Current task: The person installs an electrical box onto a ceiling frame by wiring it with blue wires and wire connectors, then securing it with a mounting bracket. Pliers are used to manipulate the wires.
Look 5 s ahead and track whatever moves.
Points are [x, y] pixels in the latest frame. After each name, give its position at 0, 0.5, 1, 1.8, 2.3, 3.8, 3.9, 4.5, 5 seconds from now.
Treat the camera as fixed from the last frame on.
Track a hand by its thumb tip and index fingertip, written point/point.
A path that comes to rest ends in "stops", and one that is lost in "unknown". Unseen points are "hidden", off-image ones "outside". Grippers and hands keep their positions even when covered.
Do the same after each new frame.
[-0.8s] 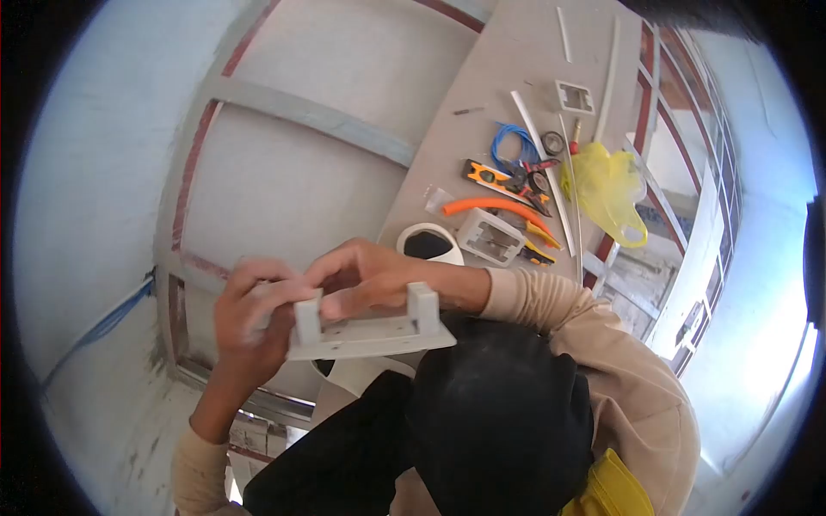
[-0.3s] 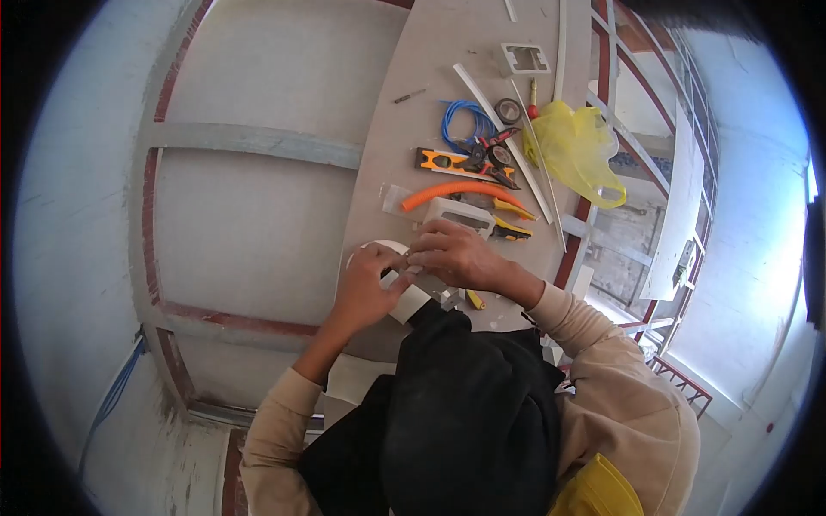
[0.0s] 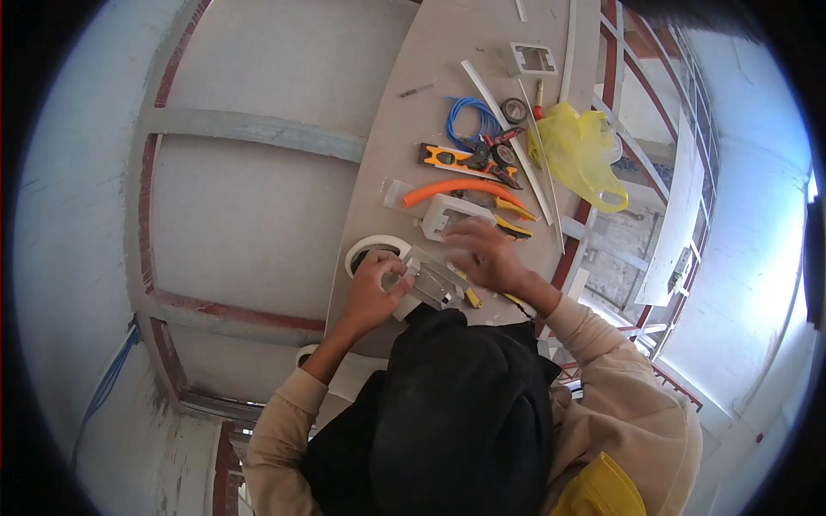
white plastic mounting plate: [430, 277] [421, 262] [420, 254] [436, 246] [435, 246] [462, 266] stops
small metal screwdriver bit: [416, 90] [416, 90] [413, 103] [439, 251] [438, 256] hidden hidden hidden hidden
left hand: [410, 282]/[401, 273] [403, 266]/[395, 267] [396, 248]/[399, 251] [429, 256]/[420, 247] [434, 263]/[419, 246] [467, 281]/[468, 242] [459, 280]/[467, 245] [455, 274]/[466, 249] [454, 274]/[466, 251]
right hand: [453, 257]/[449, 242] [487, 135]/[485, 130] [427, 100]/[407, 92] [456, 260]/[453, 247] [453, 267]/[453, 261] [479, 280]/[483, 281] [475, 276]/[478, 279] stops

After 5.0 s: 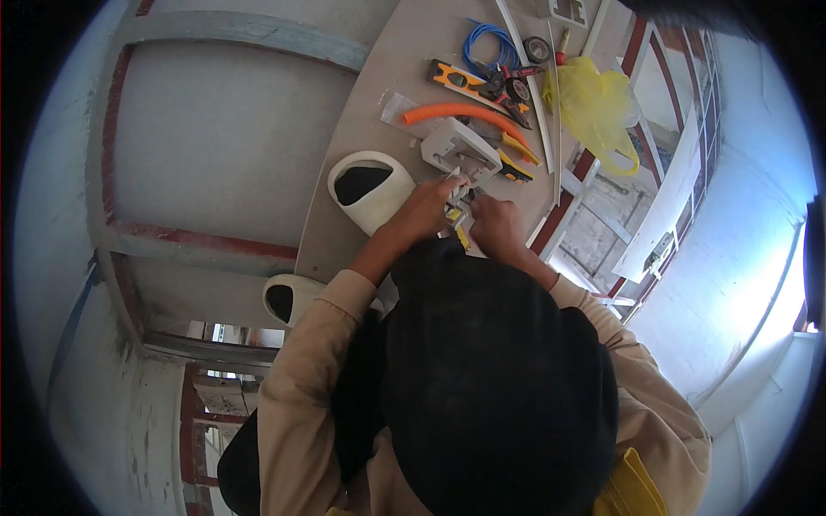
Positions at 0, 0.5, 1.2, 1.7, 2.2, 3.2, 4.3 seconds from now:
white plastic mounting plate: [456, 199] [454, 202] [451, 191] [456, 202] [454, 211] [461, 223] [453, 230]
small metal screwdriver bit: hidden hidden hidden [464, 208] [463, 198] [449, 192] [460, 204]
yellow-handled combination pliers: [478, 196] [478, 196] [478, 196] [478, 196] [500, 209] [507, 215] [517, 224]
left hand: [450, 205]/[467, 182] [452, 203]/[465, 180] [458, 208]/[462, 188] [450, 204]/[456, 200] [449, 196]/[454, 189] [452, 201]/[458, 197] [448, 209]/[452, 203]
right hand: [471, 206]/[474, 211] [469, 202]/[472, 203] [467, 202]/[473, 201] [545, 121]/[547, 118] [492, 236]/[506, 206] [498, 243]/[509, 201] [491, 247]/[506, 208]

